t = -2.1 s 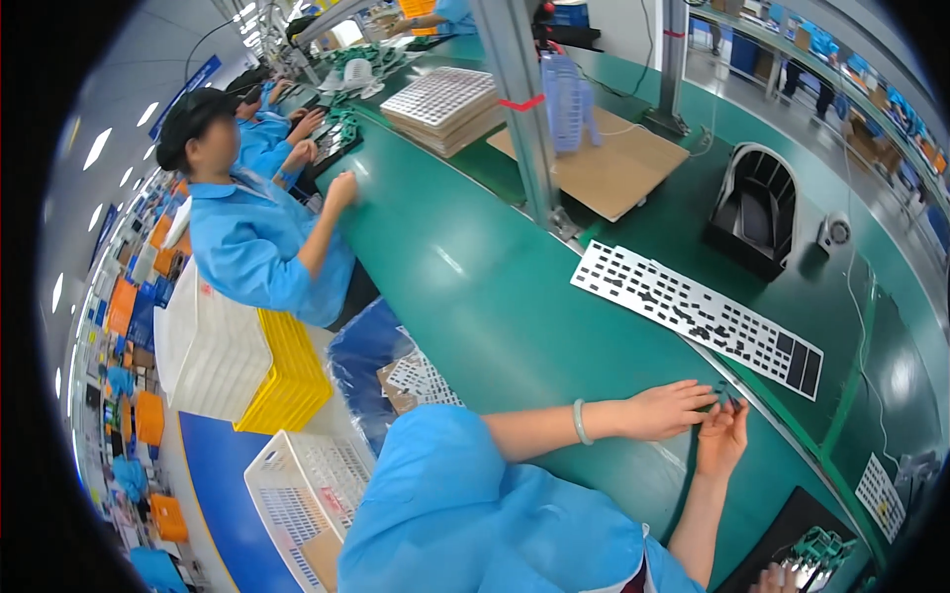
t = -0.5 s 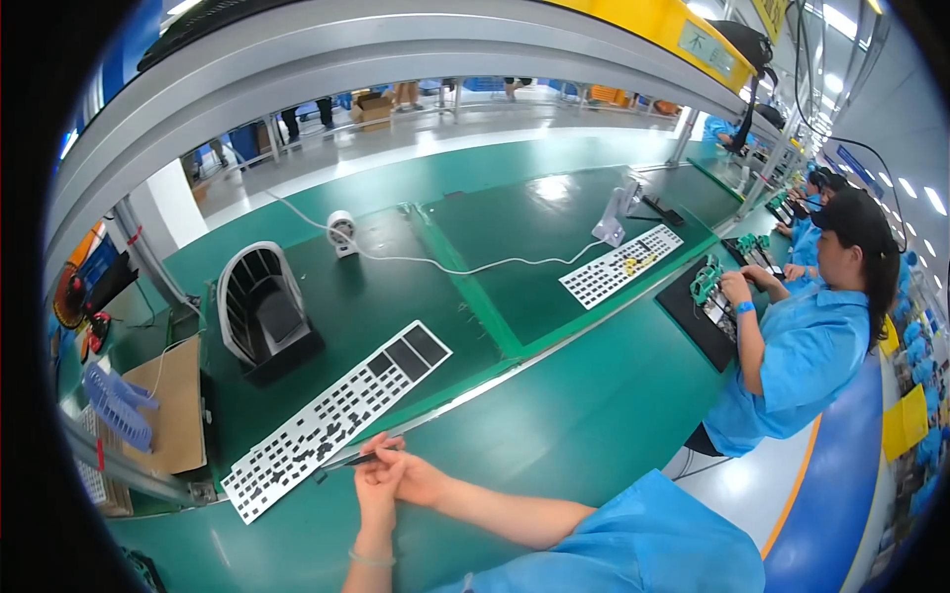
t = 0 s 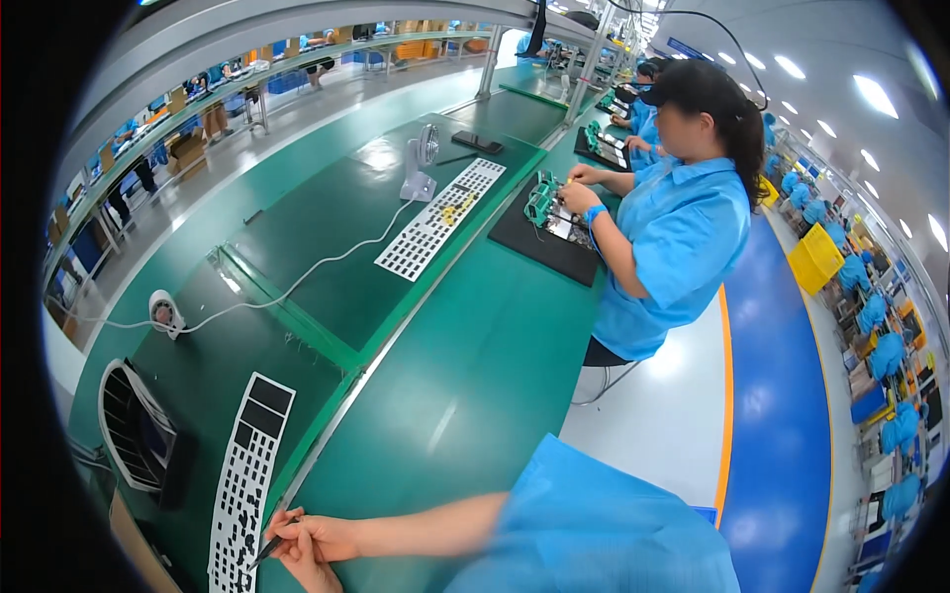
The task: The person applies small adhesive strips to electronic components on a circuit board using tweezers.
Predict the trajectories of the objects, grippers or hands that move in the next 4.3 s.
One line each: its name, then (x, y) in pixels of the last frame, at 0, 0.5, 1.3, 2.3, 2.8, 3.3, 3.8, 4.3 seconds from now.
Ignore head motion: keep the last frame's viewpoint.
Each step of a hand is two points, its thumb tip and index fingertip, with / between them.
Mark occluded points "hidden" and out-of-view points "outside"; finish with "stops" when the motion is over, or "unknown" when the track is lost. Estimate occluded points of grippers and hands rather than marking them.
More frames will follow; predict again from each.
black tweezers: (272, 544) (280, 548) (290, 527) stops
small black square adhesive frame: (264, 572) (266, 577) (274, 554) stops
left hand: (306, 533)/(279, 513) (320, 531)/(293, 509) (320, 517)/(295, 496) stops
right hand: (278, 526)/(271, 534) (291, 523)/(281, 532) (299, 506)/(288, 516) (297, 515)/(289, 523) stops

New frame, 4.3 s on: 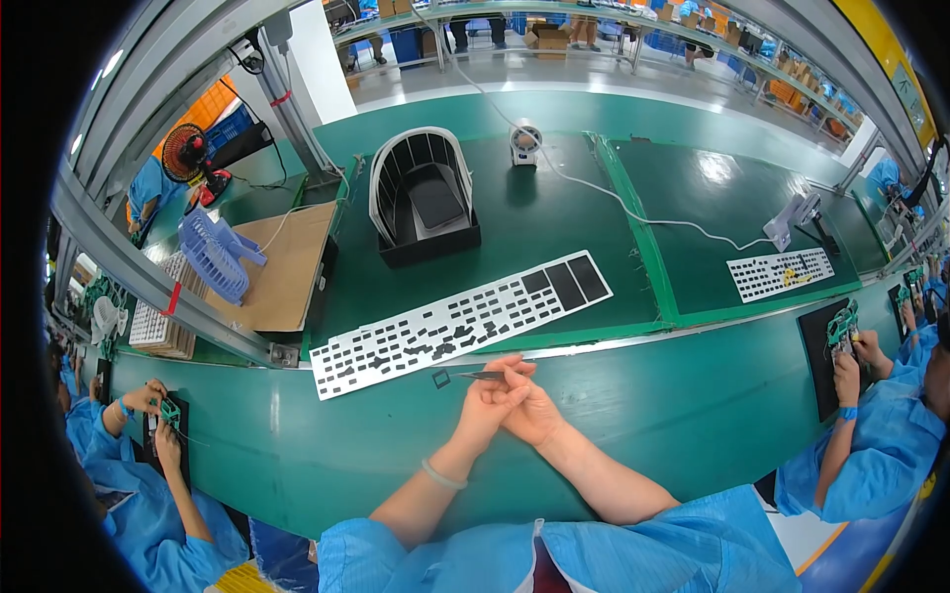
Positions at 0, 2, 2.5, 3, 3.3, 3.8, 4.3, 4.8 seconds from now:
black tweezers: (485, 375) (487, 375) (487, 375) (487, 375) (488, 376) (483, 372) (479, 383) (484, 415)
black mat with three circuit boards: (168, 437) (168, 437) (168, 437) (168, 437) (168, 437) (168, 437) (276, 464) (387, 461)
small black square adhesive frame: (441, 378) (442, 378) (442, 378) (443, 378) (443, 379) (443, 373) (435, 391) (424, 431)
right hand: (512, 373)/(499, 367) (514, 369)/(493, 368) (515, 371)/(493, 370) (514, 369)/(492, 369) (515, 370)/(493, 370) (511, 369)/(491, 366) (509, 375)/(490, 373) (508, 406)/(490, 403)

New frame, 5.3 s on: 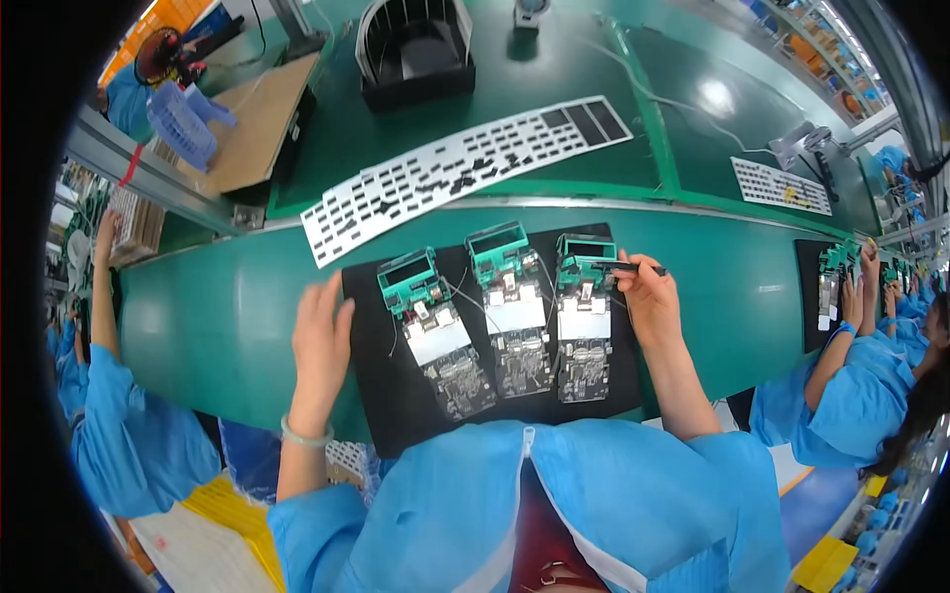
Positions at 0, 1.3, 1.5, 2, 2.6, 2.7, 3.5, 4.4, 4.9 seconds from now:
black tweezers: (623, 267) (624, 306) (661, 280) (605, 134) (596, 148) (596, 161) (576, 308) (630, 236) (587, 156)
small black square adhesive frame: (572, 268) (568, 293) hidden hidden hidden hidden hidden hidden hidden
small black square adhesive frame: hidden hidden hidden (551, 135) (542, 146) (543, 168) (510, 290) hidden hidden
left hand: (349, 313)/(338, 278) (534, 303)/(561, 267) (545, 303)/(565, 276) (544, 175)/(562, 150) (539, 187)/(558, 161) (536, 187)/(556, 161) (495, 300)/(513, 249) (508, 290)/(516, 277) (532, 195)/(551, 165)
right hand: (646, 267)/(630, 258) (646, 312)/(635, 301) (680, 283)/(668, 275) (613, 132)/(605, 128) (604, 142)/(594, 142) (605, 158)/(592, 159) (600, 312)/(587, 302) (642, 242)/(631, 233) (586, 154)/(580, 149)

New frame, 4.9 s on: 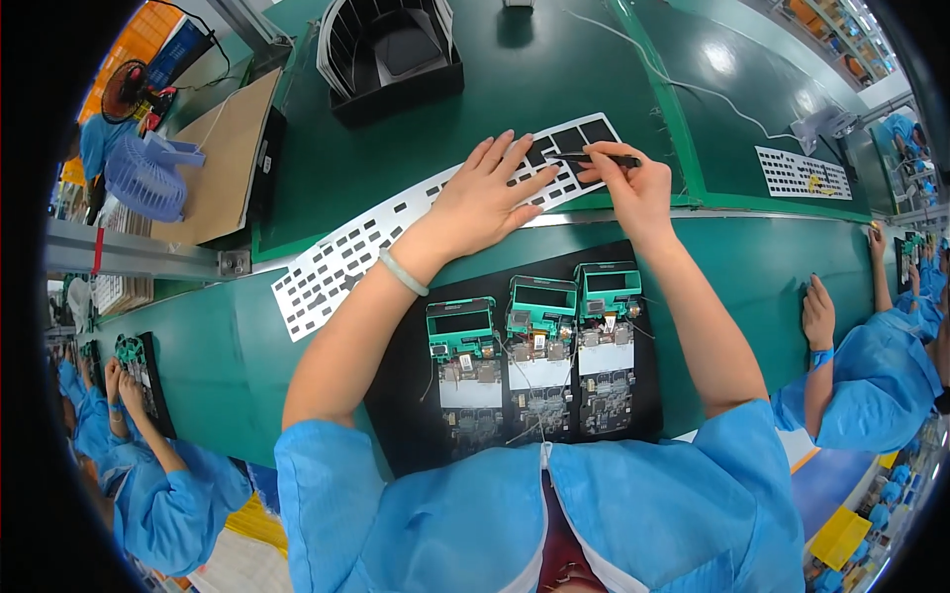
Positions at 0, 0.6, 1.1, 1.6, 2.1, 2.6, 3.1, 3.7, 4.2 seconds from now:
black tweezers: (597, 159) (542, 343) (539, 347) (577, 352) (654, 326) (674, 331) (699, 296) (686, 247) (594, 171)
black mat with three circuit boards: (517, 363) (517, 363) (517, 363) (517, 363) (517, 363) (517, 363) (628, 364) (874, 342) (874, 342)
small black square adhesive frame: (546, 151) (451, 346) (451, 347) hidden hidden hidden hidden hidden hidden
left hand: (535, 207)/(554, 170) (464, 377)/(466, 289) (456, 370)/(462, 293) (449, 335)/(463, 304) (519, 319)/(529, 274) (496, 337)/(526, 307) (506, 403)/(532, 342) (533, 255)/(552, 213) (558, 236)/(559, 179)
right hand: (595, 157)/(588, 150) (556, 342)/(540, 332) (554, 348)/(539, 336) (606, 352)/(590, 340) (686, 332)/(670, 315) (705, 340)/(689, 324) (738, 308)/(718, 286) (706, 253)/(685, 233) (595, 170)/(587, 162)

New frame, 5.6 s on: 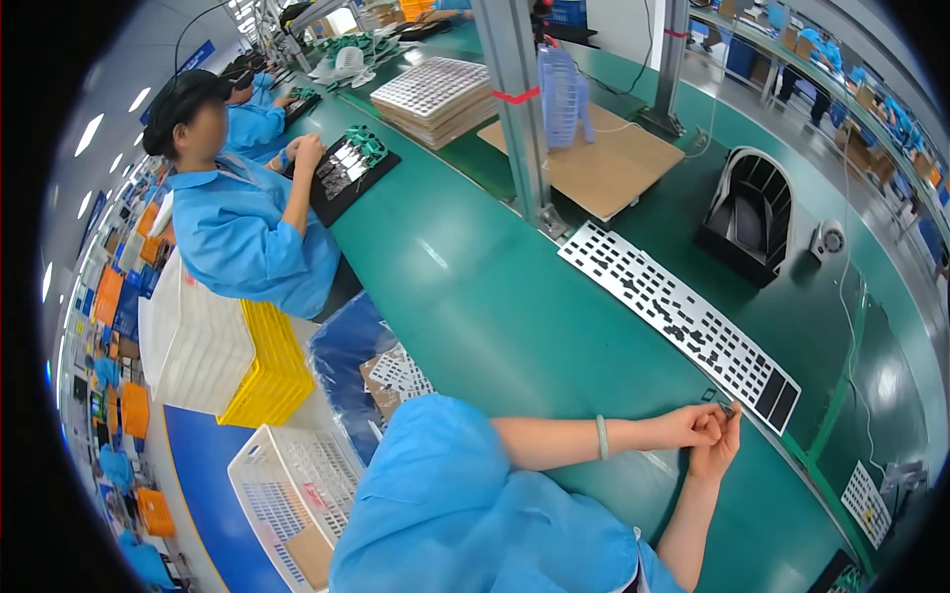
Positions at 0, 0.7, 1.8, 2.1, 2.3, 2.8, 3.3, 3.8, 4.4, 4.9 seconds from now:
black tweezers: (726, 408) (728, 406) (718, 404) (722, 401) (684, 399) (723, 510) (737, 500) (727, 497) (725, 498) (799, 425)
black mat with three circuit boards: (350, 172) (350, 172) (350, 172) (350, 172) (476, 292) (604, 434) (627, 453) stops
small black square adhesive frame: (710, 394) (719, 397) (700, 386) (705, 383) (655, 380) (691, 496) (720, 457) (702, 450) (701, 451) hidden
left hand: (712, 444)/(723, 427) (707, 435)/(724, 425) (673, 230)/(679, 199) (416, 178)/(424, 180) (427, 221)/(417, 211) (516, 379)/(507, 360) (697, 448)/(707, 440) (683, 445)/(706, 433) (678, 452)/(712, 442) (731, 377)/(751, 381)
right hand: (739, 417)/(734, 402) (736, 416)/(735, 402) (729, 413)/(727, 401) (736, 411)/(735, 403) (705, 409)/(698, 399) (742, 513)/(735, 505) (747, 517)/(745, 504) (734, 507)/(733, 493) (733, 506)/(731, 495) (807, 434)/(804, 422)

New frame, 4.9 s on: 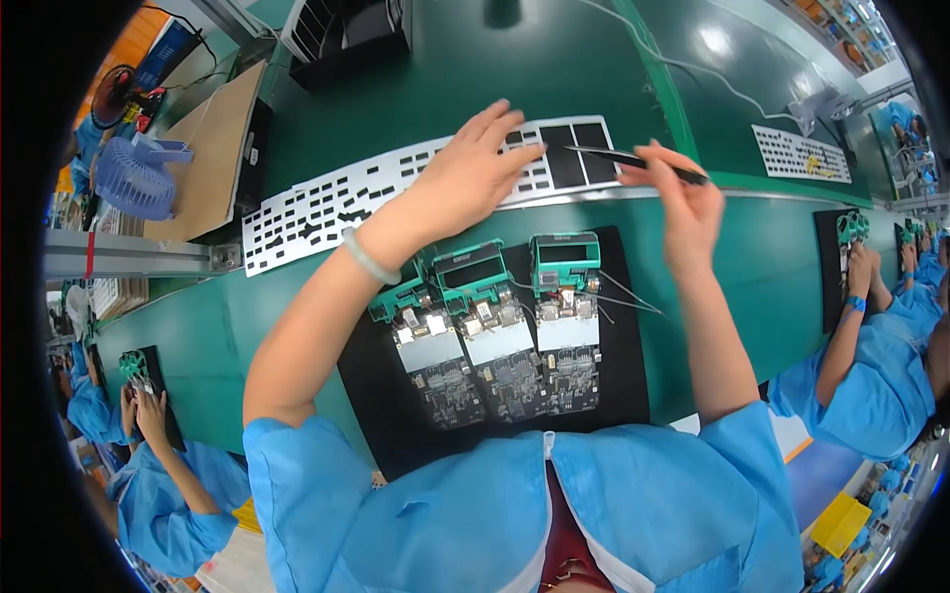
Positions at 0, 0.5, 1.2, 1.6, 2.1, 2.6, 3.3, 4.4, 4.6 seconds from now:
black tweezers: (638, 162) (586, 151) (556, 294) (556, 291) (557, 285) (649, 187) (562, 247) (486, 274) (470, 277)
small black square adhesive frame: hidden (515, 160) (468, 305) (470, 305) hidden hidden hidden hidden hidden
small black square adhesive frame: hidden hidden hidden hidden hidden hidden (452, 262) (386, 306) (386, 305)
left hand: (503, 185)/(531, 168) (527, 184)/(541, 138) (460, 368)/(442, 345) (456, 363)/(441, 343) (444, 326)/(460, 291) (544, 166)/(593, 150) (508, 116)/(529, 99) (400, 331)/(348, 230) (408, 328)/(362, 232)
right hand: (658, 164)/(643, 153) (590, 144)/(572, 140) (579, 291)/(562, 283) (577, 287)/(560, 281) (569, 281)/(553, 275) (657, 187)/(646, 177) (593, 239)/(567, 236) (504, 262)/(483, 259) (483, 269)/(467, 263)

